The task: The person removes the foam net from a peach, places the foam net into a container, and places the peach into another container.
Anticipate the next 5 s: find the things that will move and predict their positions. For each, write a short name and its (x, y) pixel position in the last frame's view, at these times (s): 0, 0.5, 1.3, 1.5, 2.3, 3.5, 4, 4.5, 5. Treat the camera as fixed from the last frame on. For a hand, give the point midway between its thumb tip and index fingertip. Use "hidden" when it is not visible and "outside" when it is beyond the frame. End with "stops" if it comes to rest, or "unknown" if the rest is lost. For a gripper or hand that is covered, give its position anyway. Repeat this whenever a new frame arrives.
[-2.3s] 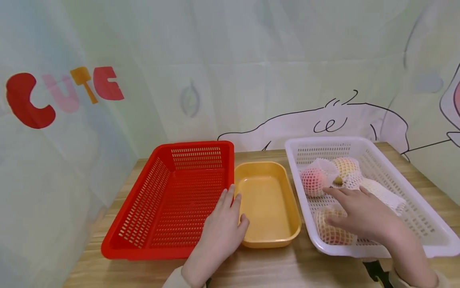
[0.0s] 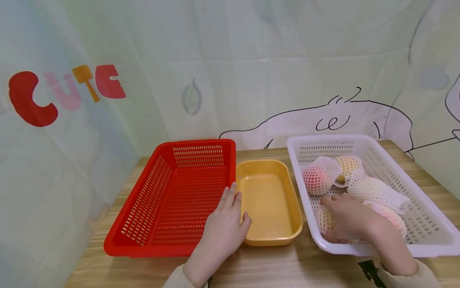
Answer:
yellow peach with red blush: (337, 222) (337, 216) (337, 207) (337, 204) (330, 201) (310, 199) (298, 203) (294, 203) (289, 207)
white foam net: (337, 222) (337, 216) (337, 207) (337, 204) (330, 201) (310, 199) (297, 203) (294, 203) (289, 207)
left hand: (235, 201) (236, 201) (236, 201) (237, 201) (239, 202) (237, 201) (243, 202) (257, 207) (270, 207)
right hand: (311, 220) (311, 213) (316, 204) (318, 202) (310, 197) (293, 195) (281, 200) (277, 201) (274, 204)

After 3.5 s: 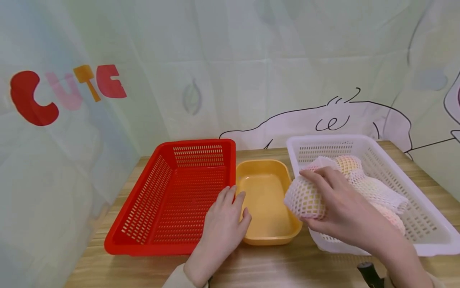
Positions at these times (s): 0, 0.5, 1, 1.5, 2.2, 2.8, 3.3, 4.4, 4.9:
yellow peach with red blush: (309, 198) (297, 202) (293, 202) (287, 206) (275, 212) (274, 212) (276, 210) (279, 209) (279, 209)
white foam net: (308, 198) (296, 202) (293, 202) (287, 206) (276, 212) (276, 211) (279, 207) (282, 206) (283, 206)
left hand: (237, 200) (242, 202) (256, 206) (269, 207) (269, 205) (266, 205) (264, 203) (267, 201) (269, 202)
right hand: (292, 195) (280, 199) (276, 200) (274, 203) (262, 214) (258, 217) (276, 182) stops

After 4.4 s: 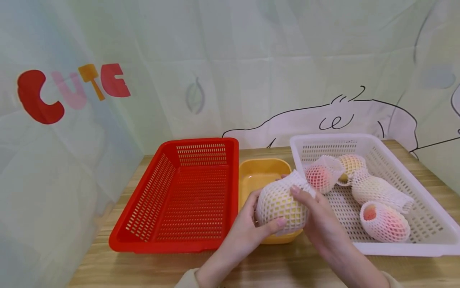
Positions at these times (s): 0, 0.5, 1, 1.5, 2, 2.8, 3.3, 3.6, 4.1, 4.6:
yellow peach with red blush: (282, 208) (282, 208) (286, 205) (293, 201) (294, 200) (289, 203) (288, 203) (287, 204) (285, 204) (282, 205)
white foam net: (285, 205) (286, 205) (290, 201) (296, 197) (297, 196) (292, 199) stops
left hand: (270, 200) (272, 201) (272, 202) (264, 208) (267, 204) stops
right hand: (277, 181) (279, 181) (288, 176) (296, 172) (299, 171) (296, 173) (297, 173) (296, 173) (298, 171) (302, 170)

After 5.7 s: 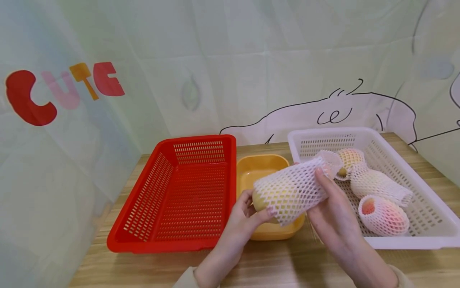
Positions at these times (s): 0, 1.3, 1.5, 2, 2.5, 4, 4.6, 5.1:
yellow peach with red blush: (275, 198) (265, 194) (263, 192) (255, 187) (246, 182) (213, 187) (209, 199) (211, 205)
white foam net: (292, 190) (297, 184) (296, 182) (290, 177) (291, 174) (260, 192) (257, 197) (258, 197)
left hand: (262, 199) (254, 192) (252, 191) (244, 185) (237, 182) (204, 190) (201, 201) (203, 207)
right hand: (305, 163) (311, 160) (312, 160) (299, 165) (300, 166) (260, 207) (258, 204) (256, 204)

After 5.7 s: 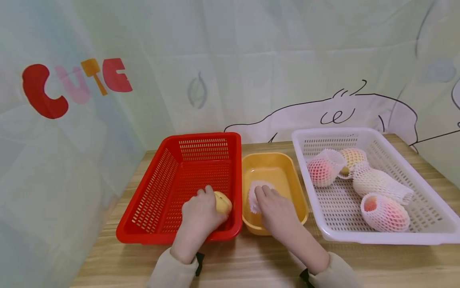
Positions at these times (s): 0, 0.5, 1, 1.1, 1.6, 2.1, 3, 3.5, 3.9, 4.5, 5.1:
yellow peach with red blush: (216, 205) (216, 207) (216, 206) (216, 206) (212, 197) (200, 193) stops
left hand: (210, 204) (210, 205) (210, 199) (210, 199) (210, 196) (208, 196) (227, 187) (237, 194) (241, 197) stops
right hand: (254, 201) (249, 208) (243, 215) (243, 214) (242, 208) (242, 205) (241, 203) (246, 199) (252, 195) (276, 183) (289, 180)

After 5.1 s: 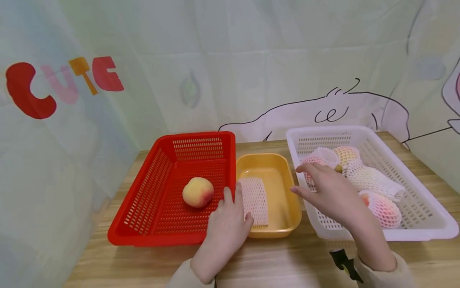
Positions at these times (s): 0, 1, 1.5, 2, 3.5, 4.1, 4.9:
right hand: (283, 179) (312, 191) (326, 194) (335, 200) (351, 206) stops

